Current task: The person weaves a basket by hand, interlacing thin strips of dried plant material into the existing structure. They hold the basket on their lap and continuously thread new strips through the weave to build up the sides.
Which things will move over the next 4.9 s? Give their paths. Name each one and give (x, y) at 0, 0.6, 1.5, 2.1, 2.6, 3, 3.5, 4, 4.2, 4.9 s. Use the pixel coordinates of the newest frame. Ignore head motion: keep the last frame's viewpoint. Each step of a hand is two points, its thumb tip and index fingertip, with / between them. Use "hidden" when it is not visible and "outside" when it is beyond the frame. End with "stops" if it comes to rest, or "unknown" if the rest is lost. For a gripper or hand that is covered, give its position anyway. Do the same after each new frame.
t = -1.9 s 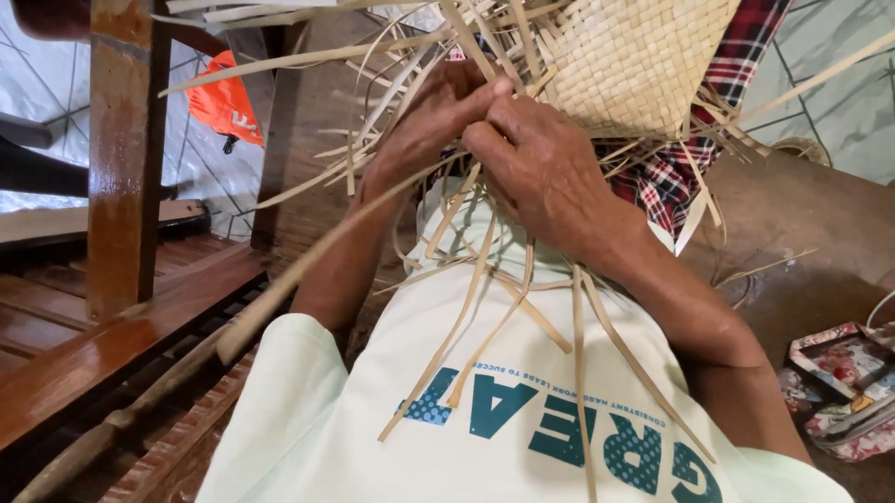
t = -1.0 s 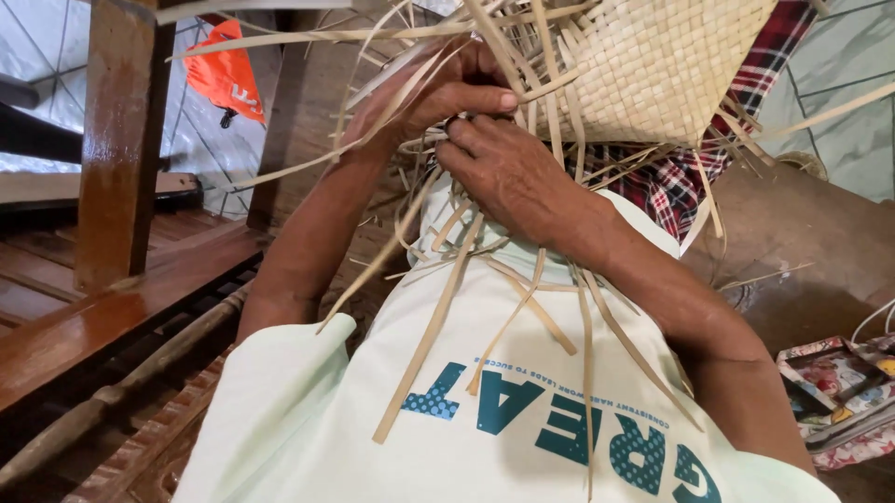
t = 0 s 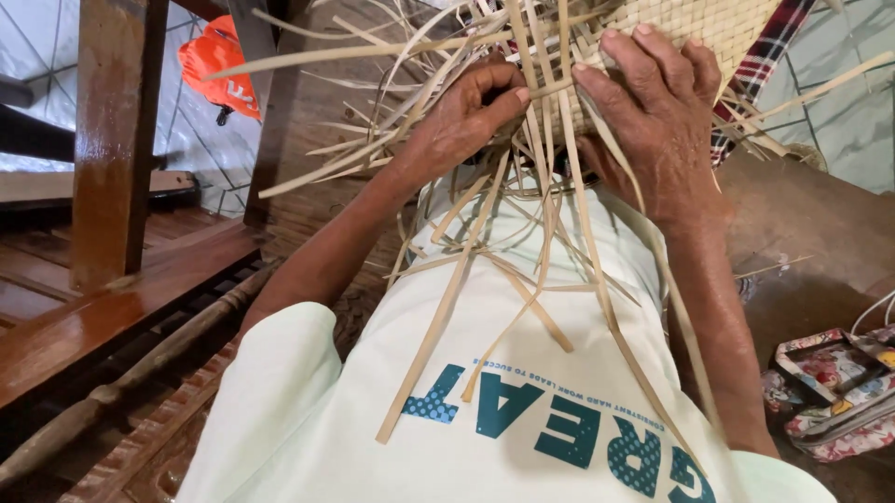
partly woven straw basket: (636, 63) (640, 68) (655, 77) (666, 76) (644, 83) (645, 82) (650, 61) (657, 43) (659, 42) (672, 50)
left hand: (531, 95)/(521, 115) (536, 102)/(539, 113) (529, 110)/(532, 119) (528, 105)/(534, 112) (524, 102)/(535, 104) (533, 101)/(536, 115) (532, 96)/(519, 116) (525, 96)/(515, 118) (522, 104)/(508, 121) (534, 102)/(544, 95)
right hand: (566, 120)/(580, 69) (623, 118)/(634, 124) (529, 80)/(549, 87) (516, 71)/(533, 86) (512, 187)/(524, 196) (518, 189)/(522, 190) (544, 123)/(544, 97) (525, 80)/(540, 92) (527, 49)/(545, 85) (538, 66)/(551, 69)

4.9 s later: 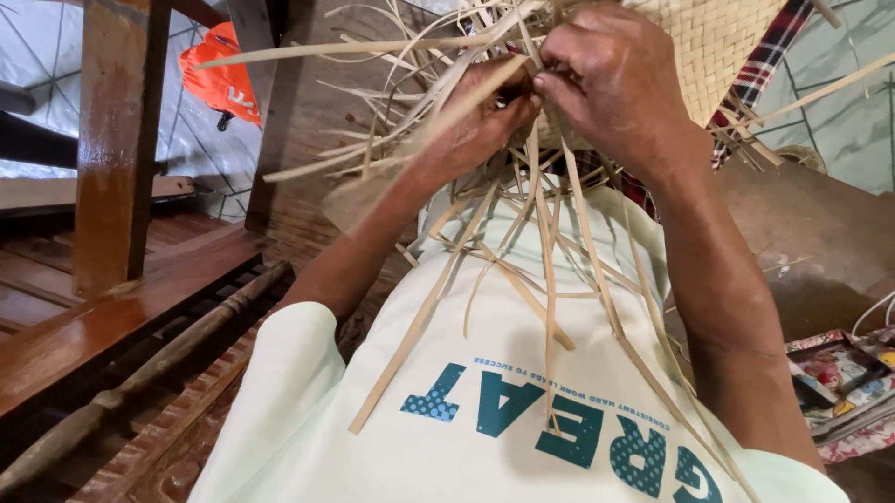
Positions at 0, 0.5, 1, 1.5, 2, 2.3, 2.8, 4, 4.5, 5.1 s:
partly woven straw basket: (671, 53) (672, 52) (654, 62) (658, 50) (674, 56) (622, 82) (632, 76) (636, 67) (627, 58) (612, 87)
left hand: (536, 105)/(545, 98) (541, 93)/(542, 108) (533, 94)/(533, 104) (544, 91)/(509, 108) (549, 92)/(558, 97) (549, 93)/(535, 108) (556, 91)/(565, 87) (536, 95)/(548, 101) (550, 87)/(552, 82) (556, 84)/(561, 86)
right hand: (539, 70)/(552, 72) (553, 53)/(543, 79) (533, 164)/(544, 163) (549, 128)/(557, 95) (554, 44)/(558, 73) (575, 22)/(580, 39) (557, 56)/(568, 61) (557, 93)/(559, 100) (612, 105)/(598, 96) (556, 30)/(575, 68)

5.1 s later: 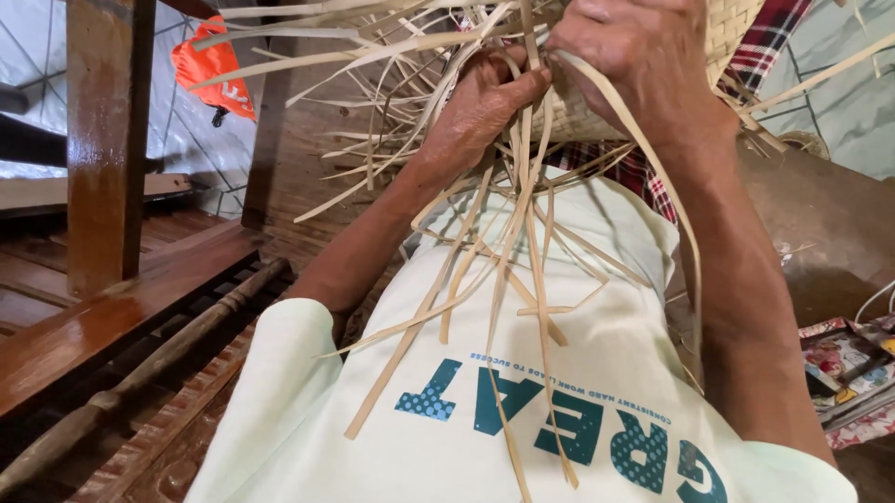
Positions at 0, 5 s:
partly woven straw basket: (608, 77) (589, 82)
right hand: (549, 18)/(569, 57) (526, 27)/(522, 6)

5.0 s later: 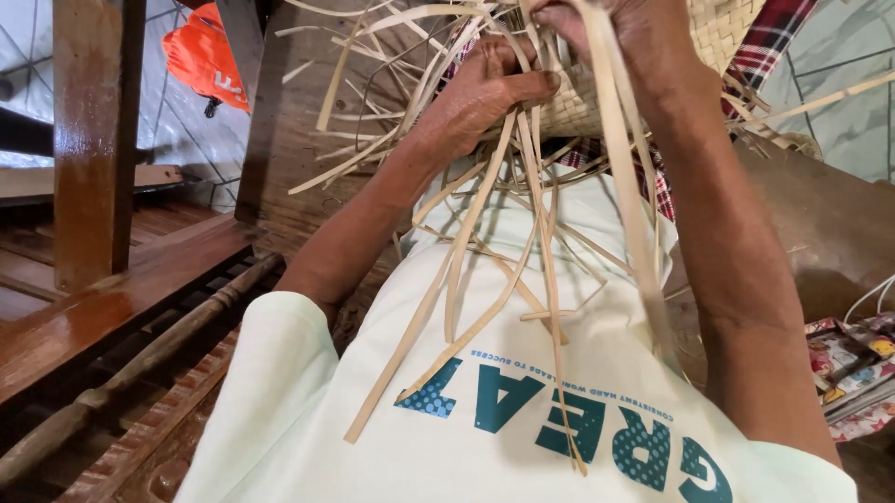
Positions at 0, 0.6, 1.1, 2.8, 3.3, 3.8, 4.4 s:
partly woven straw basket: (601, 77) (610, 67) (619, 81) (627, 92) (629, 87) (642, 55) (666, 51)
left hand: (560, 82)/(559, 75) (555, 48)/(549, 59) (568, 62)/(569, 64) (582, 85)/(589, 75) (581, 92)/(574, 87) (581, 65)/(559, 43) (594, 72)/(580, 57)
right hand: (538, 19)/outside (576, 89)/(581, 84) (591, 44)/(576, 45) (564, 40)/(557, 37) (573, 30)/(579, 23) (607, 77)/(604, 83) (622, 122)/(614, 117)

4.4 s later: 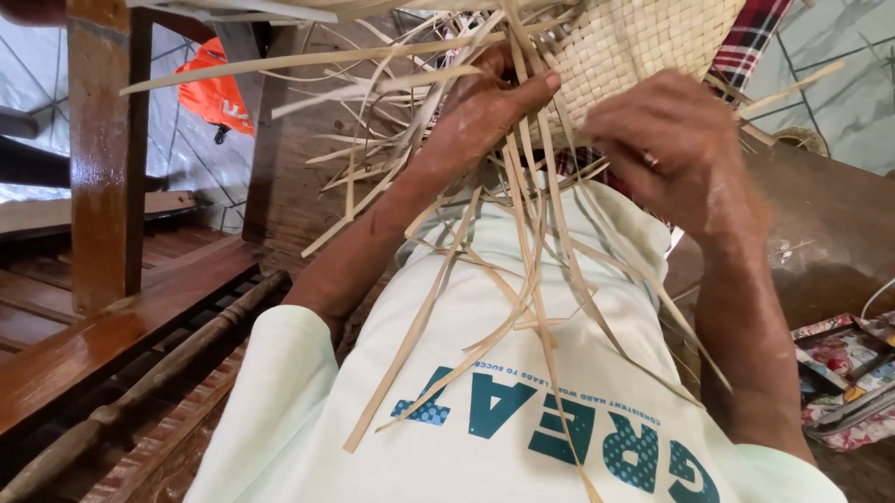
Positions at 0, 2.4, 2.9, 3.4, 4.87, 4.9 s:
partly woven straw basket: (629, 59) (646, 70) (651, 78) (662, 77) (661, 66) (659, 65)
left hand: (560, 82)/(551, 68) (574, 39)/outside (589, 60)/outside (636, 113)/(659, 96) (587, 109)/(539, 39) (564, 112)/(533, 47)
right hand: (593, 128)/(584, 124) outside/(605, 4) unknown

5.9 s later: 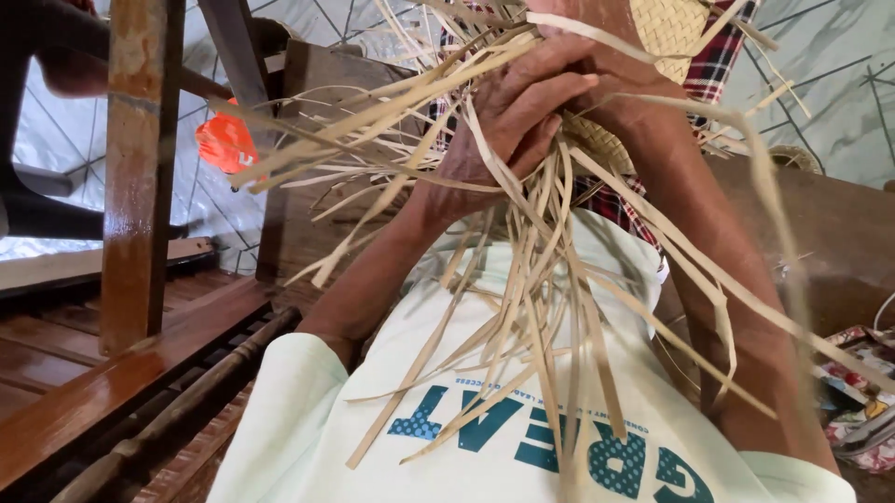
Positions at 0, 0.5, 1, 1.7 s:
partly woven straw basket: (615, 95) (613, 97) (601, 106) (564, 97)
left hand: (556, 104)/(592, 77) (515, 23)/outside (466, 65)/(478, 69) (466, 23)/(482, 25)
right hand: (592, 33)/(572, 15) (516, 54)/(501, 31) (568, 30)/(612, 36) (531, 98)/(549, 37)

